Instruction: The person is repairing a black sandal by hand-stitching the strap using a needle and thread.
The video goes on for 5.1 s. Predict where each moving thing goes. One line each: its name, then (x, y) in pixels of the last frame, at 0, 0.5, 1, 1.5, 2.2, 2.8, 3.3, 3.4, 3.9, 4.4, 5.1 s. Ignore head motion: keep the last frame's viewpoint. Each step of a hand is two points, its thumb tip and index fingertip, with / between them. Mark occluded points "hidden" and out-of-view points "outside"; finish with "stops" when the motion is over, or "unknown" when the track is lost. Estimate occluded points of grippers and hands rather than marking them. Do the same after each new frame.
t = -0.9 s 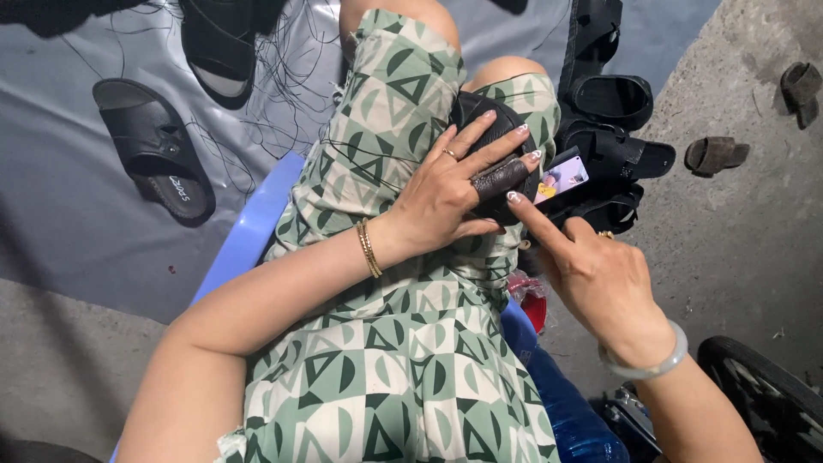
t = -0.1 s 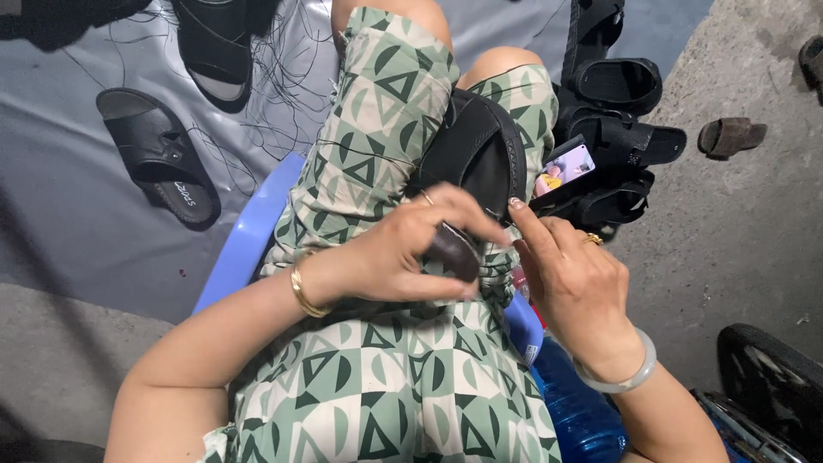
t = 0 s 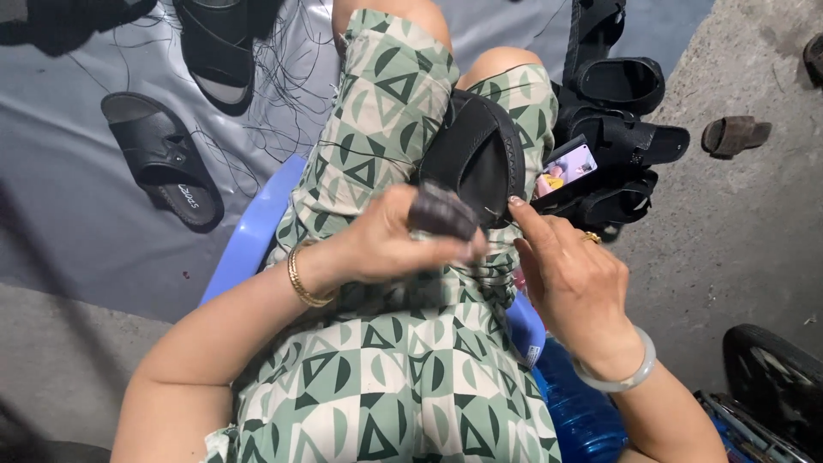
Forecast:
stitching awl needle: (512, 228) (529, 240) (546, 253) hidden hidden hidden hidden hidden (600, 261) (574, 261) (546, 260)
black sewing thread: (366, 165) (362, 183) (337, 160) (479, 224) (498, 218) (515, 213) hidden hidden hidden hidden hidden
left hand: (470, 257)/(477, 256) (472, 246)/(507, 192) (435, 178)/(456, 172) (450, 211)/(438, 197) (492, 242)/(493, 223) (447, 195)/(421, 189) (446, 83)/(443, 129) (427, 20)/(416, 68) (499, 242)/(507, 198) (287, 86)/(277, 75) (368, 175)/(361, 140)
right hand: (525, 234)/(520, 202) (552, 265)/(525, 208) (560, 303)/(547, 300) (521, 240)/(515, 235) (532, 271)/(522, 236) (587, 204)/(578, 212) (528, 231)/(522, 234) (575, 226)/(566, 246) (669, 219)/(645, 228) (502, 154)/(502, 116) (546, 247)/(539, 204)

